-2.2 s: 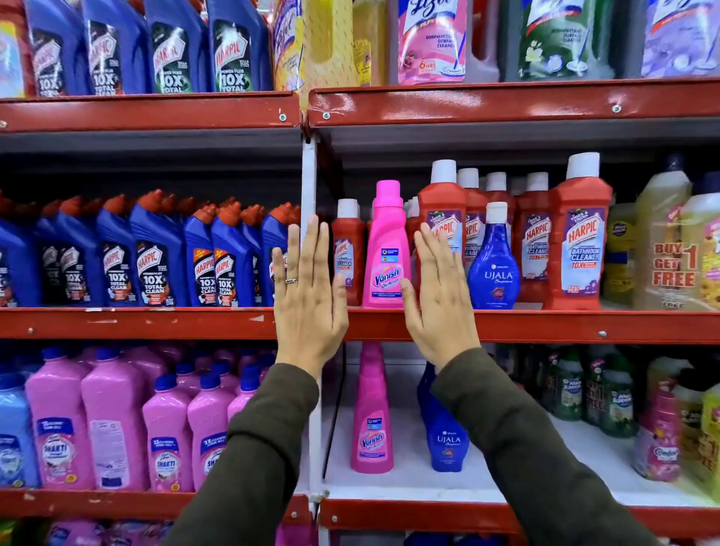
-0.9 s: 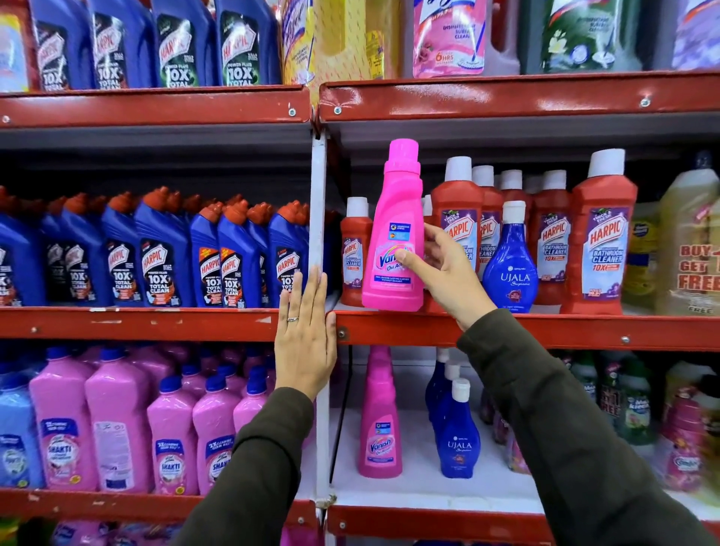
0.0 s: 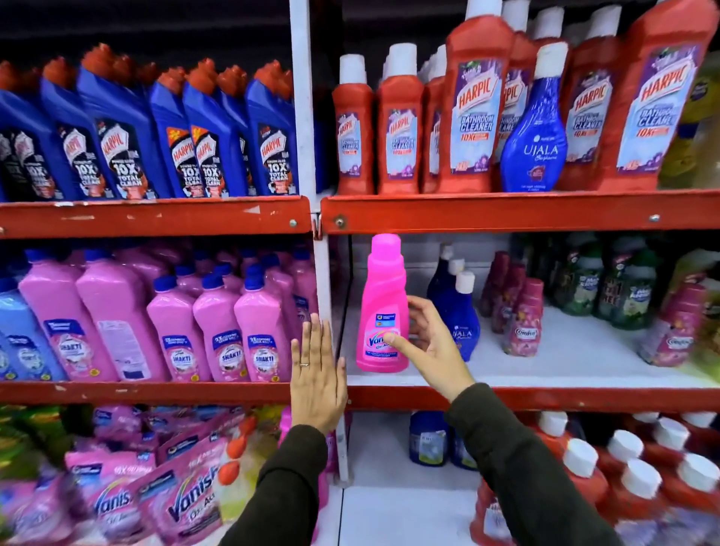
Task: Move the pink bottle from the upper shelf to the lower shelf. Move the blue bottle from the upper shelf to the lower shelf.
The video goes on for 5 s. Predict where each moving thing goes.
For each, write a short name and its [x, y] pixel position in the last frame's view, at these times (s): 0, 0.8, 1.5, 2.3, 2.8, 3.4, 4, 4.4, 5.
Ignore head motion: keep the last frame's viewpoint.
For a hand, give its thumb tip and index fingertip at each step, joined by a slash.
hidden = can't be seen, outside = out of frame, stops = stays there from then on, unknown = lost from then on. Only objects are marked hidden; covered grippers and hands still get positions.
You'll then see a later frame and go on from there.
pink Vanish bottle: [384, 307] [382, 330] stops
blue Ujala bottle: [537, 129] [537, 129] [537, 129] [535, 135] [554, 110] [530, 229] [477, 330] [467, 340] [469, 339]
left hand: [334, 356]/[317, 319] [340, 365]/[321, 330] [382, 297]/[365, 255] [422, 198]/[405, 152] [425, 197]/[405, 152] [415, 231]/[401, 183] [404, 350]/[385, 314] [402, 360]/[384, 325] [404, 360]/[384, 326]
right hand: [388, 336]/[400, 303] [384, 353]/[395, 325] [468, 287]/[492, 252] [544, 139]/[541, 122] [560, 111]/[563, 90] [535, 232]/[533, 201] [479, 334]/[482, 309] [471, 344]/[472, 321] [473, 344]/[475, 318]

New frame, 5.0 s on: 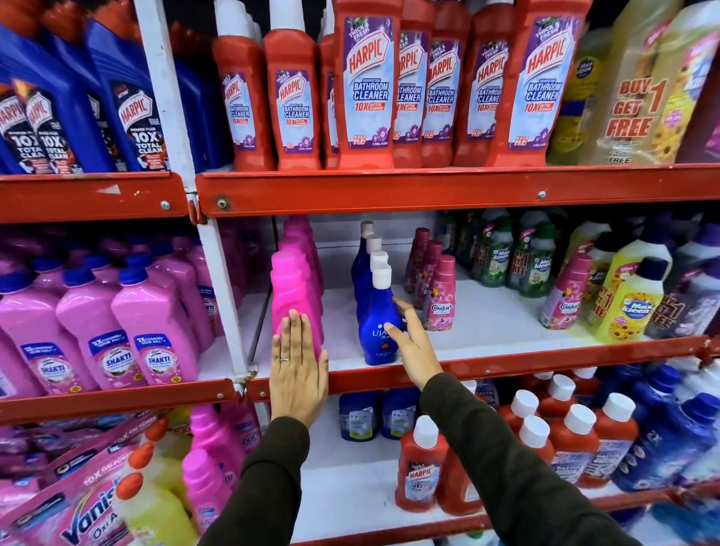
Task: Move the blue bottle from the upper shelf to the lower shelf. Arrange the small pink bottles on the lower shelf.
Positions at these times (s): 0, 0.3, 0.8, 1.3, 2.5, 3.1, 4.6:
small pink Comfort bottle: [566, 293] [566, 293] [566, 293] [569, 292] [454, 316] stops
left hand: [316, 346]/[292, 313] [370, 333]/[349, 294] [400, 337]/[383, 303] [399, 339]/[386, 304] [399, 339]/[385, 303] [417, 351]/[403, 309] [400, 347]/[389, 320]
right hand: [386, 324]/[389, 298] [413, 321]/[418, 295] [532, 303]/[571, 289] [556, 294]/[576, 286] [440, 314]/[466, 302] [465, 307]/[473, 298] [434, 332]/[426, 312]

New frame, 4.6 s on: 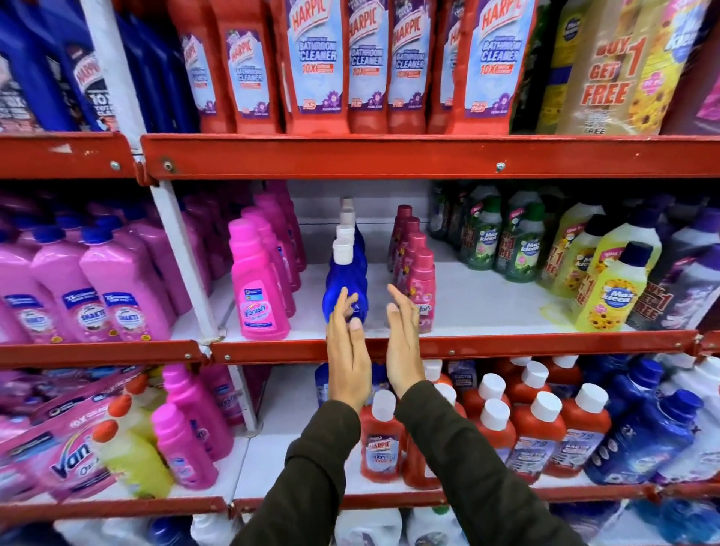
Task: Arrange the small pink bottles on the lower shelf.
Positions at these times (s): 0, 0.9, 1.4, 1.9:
left hand: [352, 319]/[347, 292] [327, 297]/[318, 283] [228, 301]/[226, 289] [238, 295]/[245, 297]
right hand: [390, 307]/[386, 287] [367, 301]/[364, 288] [297, 307]/[301, 296] [272, 301]/[276, 301]

